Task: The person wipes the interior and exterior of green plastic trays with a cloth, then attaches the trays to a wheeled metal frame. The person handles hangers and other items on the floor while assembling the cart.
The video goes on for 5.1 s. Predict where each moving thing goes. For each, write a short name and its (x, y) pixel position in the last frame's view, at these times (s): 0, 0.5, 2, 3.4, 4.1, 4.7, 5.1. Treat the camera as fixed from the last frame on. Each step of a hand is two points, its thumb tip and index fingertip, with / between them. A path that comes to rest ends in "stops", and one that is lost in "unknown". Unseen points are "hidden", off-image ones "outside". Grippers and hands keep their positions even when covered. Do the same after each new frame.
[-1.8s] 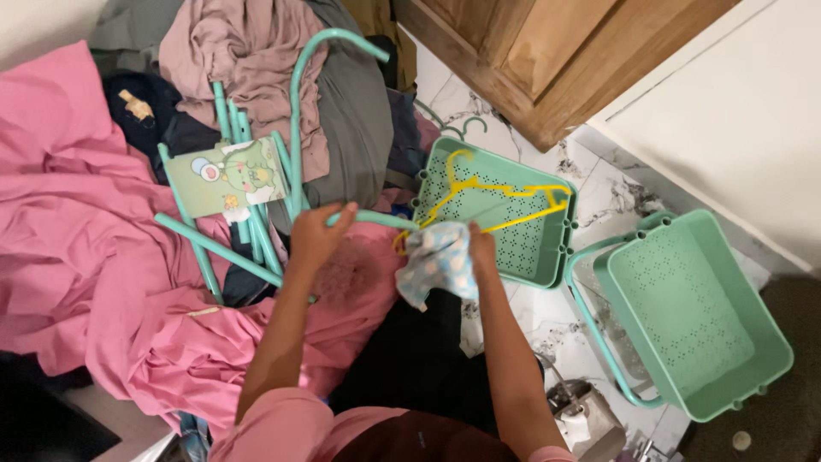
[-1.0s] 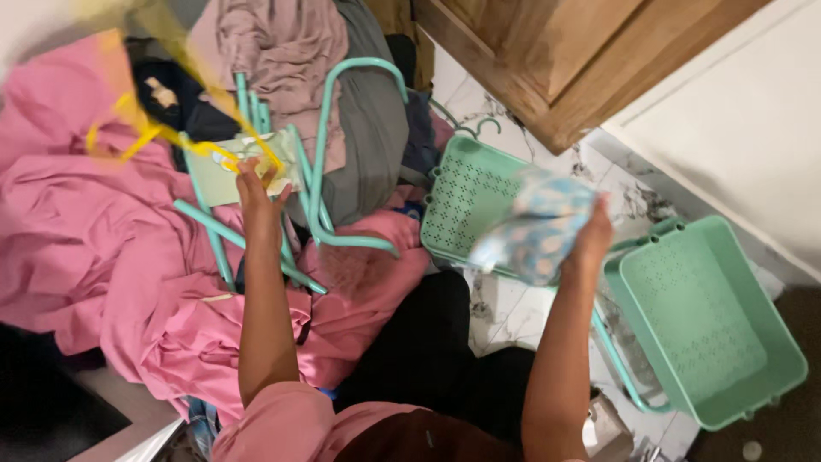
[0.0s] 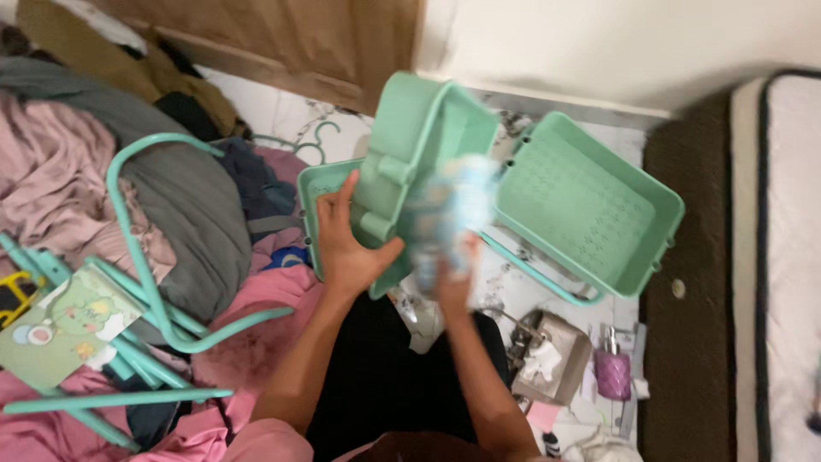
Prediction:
blue dotted cloth: (452, 216) (575, 262) (598, 313) hidden hidden hidden hidden
green perforated plastic tray: (421, 173) (588, 264) (657, 330) (382, 205) stops
left hand: (392, 239)/(350, 175) (509, 316)/(494, 242) (581, 401)/(563, 388) (173, 316)/(134, 325) (139, 345)/(102, 354) (156, 342)/(144, 354) (158, 325)/(131, 326)
right hand: (446, 251)/(467, 239) (606, 281)/(639, 276) (591, 336)/(596, 313) (387, 228)/(397, 231) (214, 340)/(195, 331) (246, 314)/(231, 312) (255, 305)/(244, 306)

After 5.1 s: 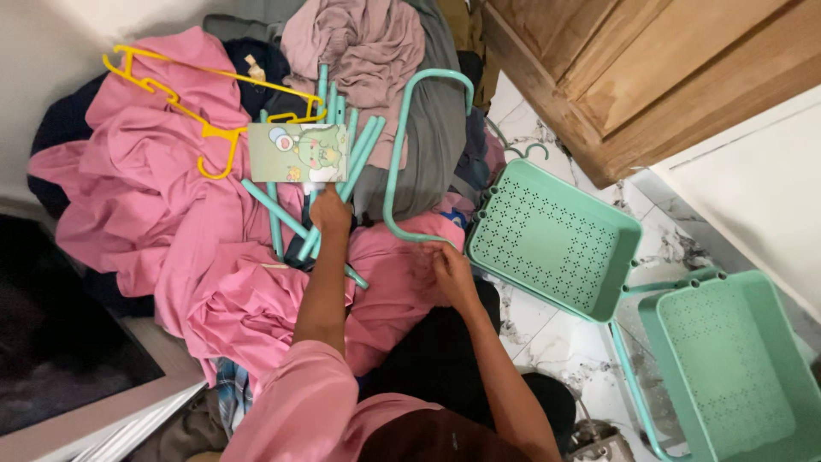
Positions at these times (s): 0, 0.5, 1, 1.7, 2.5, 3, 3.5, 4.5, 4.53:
straight teal pole: hidden (424, 125) (737, 442) outside outside (800, 362) (807, 354) stops
straight teal pole: hidden (443, 157) (660, 383) (641, 335) (712, 322) (733, 325) (726, 352) (708, 406) (708, 407)
straight teal pole: hidden hidden (671, 372) (650, 328) (729, 315) (759, 316) (747, 343) (714, 312) (713, 313)
straight teal pole: hidden (438, 129) (670, 360) (649, 319) (728, 305) (753, 306) (742, 329) (693, 308) (691, 307)
left hand: (348, 202)/(334, 189) (449, 188)/(433, 155) (646, 403)/(654, 389) (652, 351)/(649, 341) (736, 340)/(724, 330) (763, 337)/(746, 328) (746, 359)/(734, 355) (704, 332)/(690, 328) (702, 331)/(688, 328)
right hand: (437, 252)/(428, 245) (511, 255)/(502, 243) (721, 429)/(717, 413) outside outside (773, 343)/(764, 344) (756, 376)/(720, 360) (734, 378)/(728, 365) (734, 377)/(729, 364)

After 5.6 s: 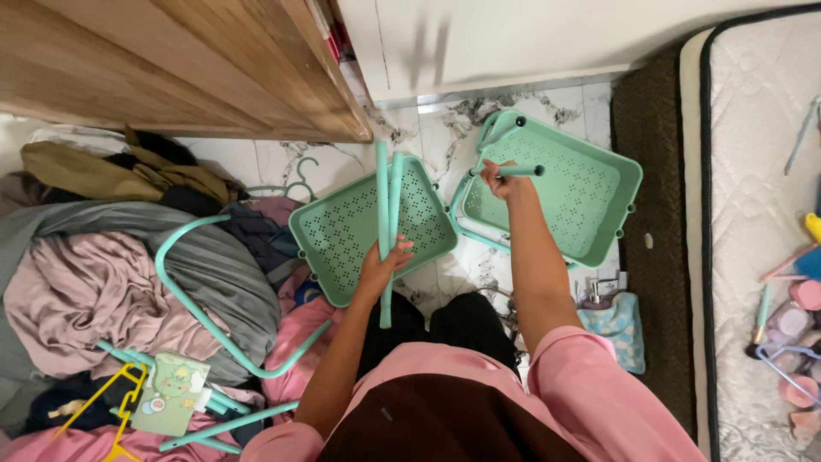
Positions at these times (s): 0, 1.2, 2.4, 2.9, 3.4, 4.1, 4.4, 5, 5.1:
straight teal pole: (509, 171) (476, 158) (481, 153) stops
straight teal pole: (395, 218) (414, 213) (683, 242) (686, 219) (674, 205) stops
straight teal pole: (384, 234) (400, 236) (495, 233) (484, 231) (497, 225) (624, 265) (730, 313) (682, 280) (680, 280)
left hand: (399, 244)/(401, 238) (409, 247)/(417, 238) (509, 253)/(506, 235) (493, 249)/(493, 236) (501, 247)/(500, 237) (518, 264)/(542, 246) (516, 243)/(538, 227) (513, 254)/(527, 240) (512, 254)/(525, 240)
right hand: (491, 166)/(483, 160) (468, 170)/(470, 170) (719, 252)/(720, 252) (717, 222)/(723, 224) (692, 212)/(699, 208) (675, 268)/(657, 264) (764, 317)/(749, 312) (702, 277)/(695, 279) (702, 277)/(697, 279)

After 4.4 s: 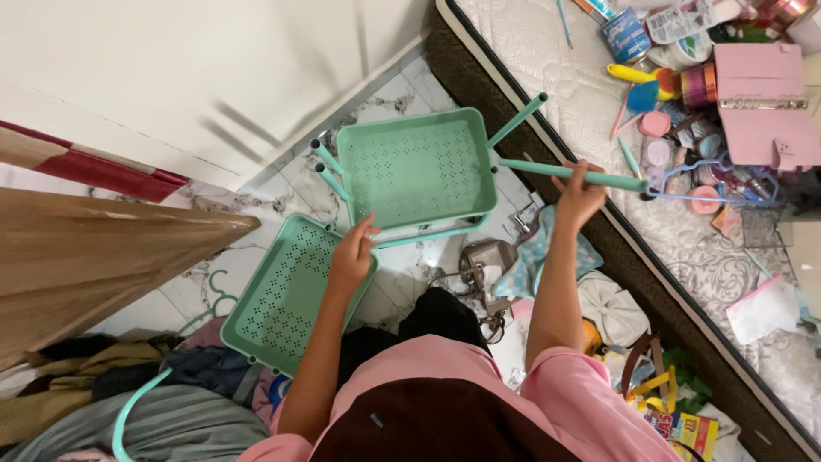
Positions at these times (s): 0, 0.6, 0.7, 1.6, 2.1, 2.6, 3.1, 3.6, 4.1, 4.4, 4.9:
green perforated plastic tray: (291, 294) (291, 294) (291, 294) (291, 294) (291, 294) (291, 294) (291, 294) (291, 294) (267, 317) (269, 331) (296, 234)
straight teal pole: (573, 175) (539, 173) (539, 173) (520, 156) (522, 148) stops
left hand: (367, 241)/(373, 218) (371, 251)/(377, 232) (371, 252)/(376, 234) (363, 259)/(368, 247) (330, 285)/(331, 273) (297, 342)/(298, 332) (299, 320)/(301, 311) (291, 334)/(290, 324) (271, 392)/(261, 385) (235, 405)/(247, 402) (145, 305)/(175, 278)
right hand: (582, 162)/(574, 165) (539, 162)/(539, 166) (541, 162)/(542, 165) (508, 150)/(512, 150) (436, 219)/(437, 208) (381, 226)/(370, 227) (393, 206)/(390, 205) (331, 263)/(325, 240) (311, 272)/(305, 260) (307, 272)/(303, 257) (412, 155)/(406, 152)

